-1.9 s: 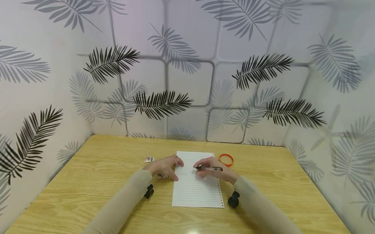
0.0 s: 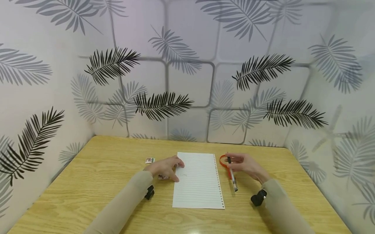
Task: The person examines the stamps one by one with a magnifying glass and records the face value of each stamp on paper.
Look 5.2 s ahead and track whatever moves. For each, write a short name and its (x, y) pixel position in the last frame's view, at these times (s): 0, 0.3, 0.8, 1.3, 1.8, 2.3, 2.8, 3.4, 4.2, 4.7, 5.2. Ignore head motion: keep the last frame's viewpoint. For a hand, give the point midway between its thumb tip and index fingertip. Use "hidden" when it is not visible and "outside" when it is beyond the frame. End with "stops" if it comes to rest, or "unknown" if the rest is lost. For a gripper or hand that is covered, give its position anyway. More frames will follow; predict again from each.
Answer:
black and clear pen: (232, 174) (238, 174) (244, 176) (246, 178) (246, 178) (247, 179) stops
orange magnifying glass: (226, 163) (226, 163) (226, 163) (226, 163) (226, 163) (226, 163) (226, 163) (226, 163) (224, 162) (223, 162) (219, 157)
right hand: (225, 157) (230, 158) (235, 159) (236, 161) (235, 162) (236, 163) (235, 161) (226, 167) (225, 170) (226, 167) (223, 162)

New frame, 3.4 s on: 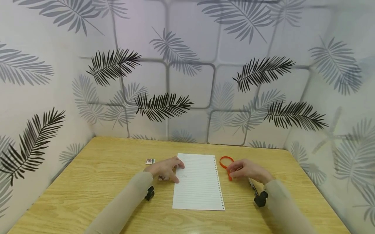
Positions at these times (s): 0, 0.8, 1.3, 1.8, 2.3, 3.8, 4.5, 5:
orange magnifying glass: (227, 164) (224, 163) (224, 163) (220, 158) (207, 158) (180, 163) (174, 164) (173, 162)
left hand: (184, 170) (184, 170) (184, 170) (183, 166) (175, 159) (170, 160) stops
right hand: (227, 169) (225, 171) (226, 168) (224, 163) (214, 162) (192, 163) (187, 163) (186, 161)

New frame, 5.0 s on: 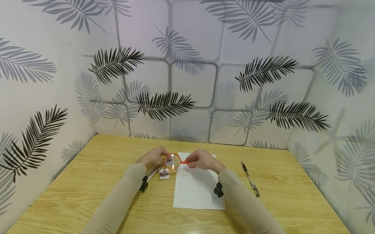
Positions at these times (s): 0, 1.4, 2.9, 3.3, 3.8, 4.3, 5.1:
orange magnifying glass: (175, 161) (175, 163) (204, 156) (216, 156) (227, 160) (229, 162) (231, 163)
left hand: (170, 159) (171, 159) (179, 155) (184, 165) (184, 169) stops
right hand: (187, 160) (187, 162) (206, 163) (214, 164) (224, 167) (226, 168) (227, 171)

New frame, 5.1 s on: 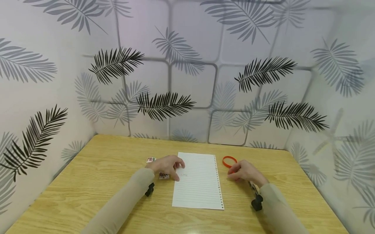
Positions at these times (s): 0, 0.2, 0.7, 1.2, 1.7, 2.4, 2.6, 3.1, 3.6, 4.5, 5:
black and clear pen: (252, 185) (252, 185) (252, 185) (252, 185) (252, 185) (246, 178) (246, 178) (246, 175) (246, 173) (233, 172) (217, 168)
right hand: (226, 171) (226, 171) (225, 171) (227, 167) (236, 165) (240, 171) (240, 170) (238, 167) (237, 165) (225, 162) (212, 168)

